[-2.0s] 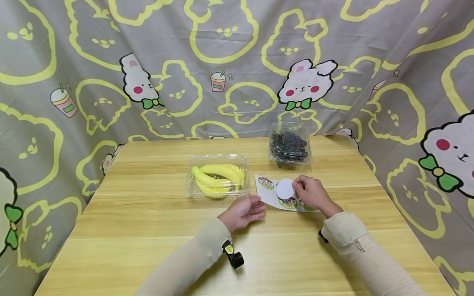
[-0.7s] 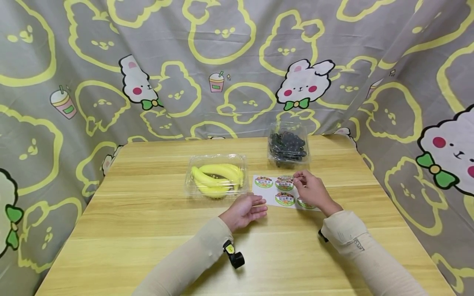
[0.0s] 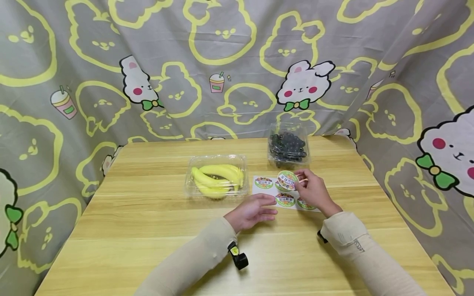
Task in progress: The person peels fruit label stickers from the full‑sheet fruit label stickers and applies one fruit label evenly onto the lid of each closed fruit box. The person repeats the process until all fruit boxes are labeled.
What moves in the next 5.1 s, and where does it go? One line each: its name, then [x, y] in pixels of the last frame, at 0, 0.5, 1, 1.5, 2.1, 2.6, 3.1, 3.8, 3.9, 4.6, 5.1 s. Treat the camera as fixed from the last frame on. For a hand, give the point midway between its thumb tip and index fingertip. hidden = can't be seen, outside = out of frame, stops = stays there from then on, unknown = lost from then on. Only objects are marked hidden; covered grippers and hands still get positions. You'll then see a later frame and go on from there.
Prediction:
oval fruit label sticker: [287, 180] [287, 179] [286, 181] [284, 185] [281, 183] [278, 180] [272, 178] [262, 174] [261, 173] [253, 170] [247, 169]
left hand: [275, 203] [286, 191] [285, 189] [283, 187] [278, 183] [273, 180] [264, 176] [253, 172] [252, 172] [245, 171] [239, 169]
right hand: [296, 180] [294, 179] [291, 181] [290, 180] [290, 182] [289, 181] [283, 179] [272, 174] [271, 173] [262, 169] [256, 167]

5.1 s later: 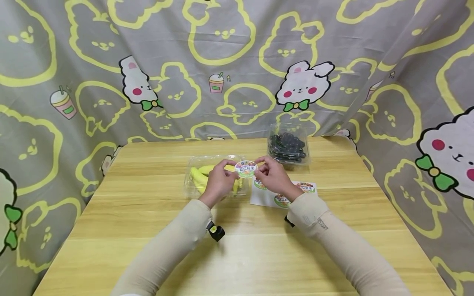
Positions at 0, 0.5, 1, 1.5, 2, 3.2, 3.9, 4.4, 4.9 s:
oval fruit label sticker: [246, 169] [242, 168] [236, 166] [229, 166] [225, 166] [220, 167] stops
left hand: [238, 169] [233, 168] [227, 168] [220, 168] [216, 167] [212, 167] stops
right hand: [255, 167] [250, 166] [244, 166] [237, 166] [233, 166] [225, 167] stops

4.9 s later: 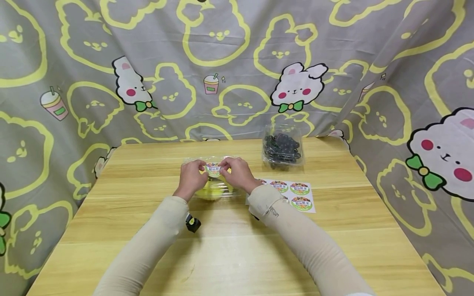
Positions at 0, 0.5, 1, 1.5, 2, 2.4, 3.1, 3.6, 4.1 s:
right hand: [219, 170] [220, 169] [221, 169] [224, 163] [222, 159] stops

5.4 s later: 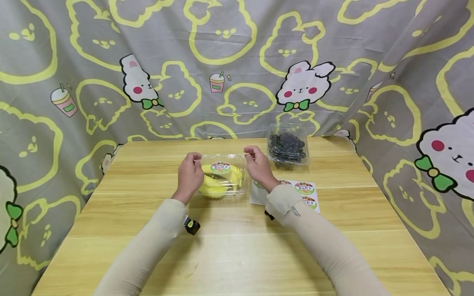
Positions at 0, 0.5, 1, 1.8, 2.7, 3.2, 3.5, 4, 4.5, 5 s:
left hand: [199, 158] [184, 159] [182, 169] [179, 176] [180, 176] [180, 176] [180, 176] [179, 173] [179, 171] [180, 165]
right hand: [246, 152] [259, 155] [256, 167] [248, 173] [246, 175] unknown

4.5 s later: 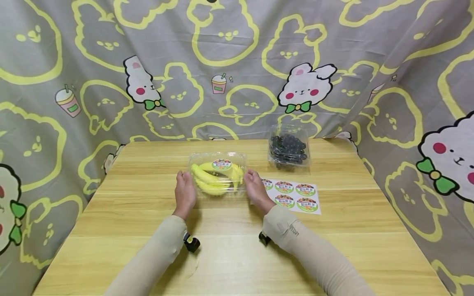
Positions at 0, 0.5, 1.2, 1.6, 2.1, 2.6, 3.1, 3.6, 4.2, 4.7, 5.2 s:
oval fruit label sticker: [222, 164] [222, 159] [223, 152] [223, 149] [224, 146] [223, 143] [221, 143] stops
clear box of bananas: [218, 174] [218, 169] [218, 163] [218, 159] [219, 156] [218, 153] stops
left hand: [181, 171] [182, 165] [184, 160] [187, 156] [190, 152] [189, 147] stops
right hand: [247, 172] [248, 166] [248, 159] [248, 155] [248, 151] [246, 148] [244, 149] stops

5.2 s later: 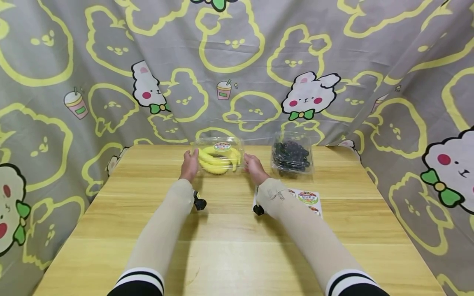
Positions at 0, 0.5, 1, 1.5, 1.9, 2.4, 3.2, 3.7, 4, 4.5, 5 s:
left hand: [191, 148] [190, 148] [189, 147] [196, 143] [210, 139] [226, 142] [239, 147] [246, 150] [248, 152] [251, 153] [254, 154]
right hand: [244, 154] [245, 155] [251, 157] [262, 161] [265, 165] [270, 168] [273, 167] [280, 171] [287, 172] [309, 173] [319, 174]

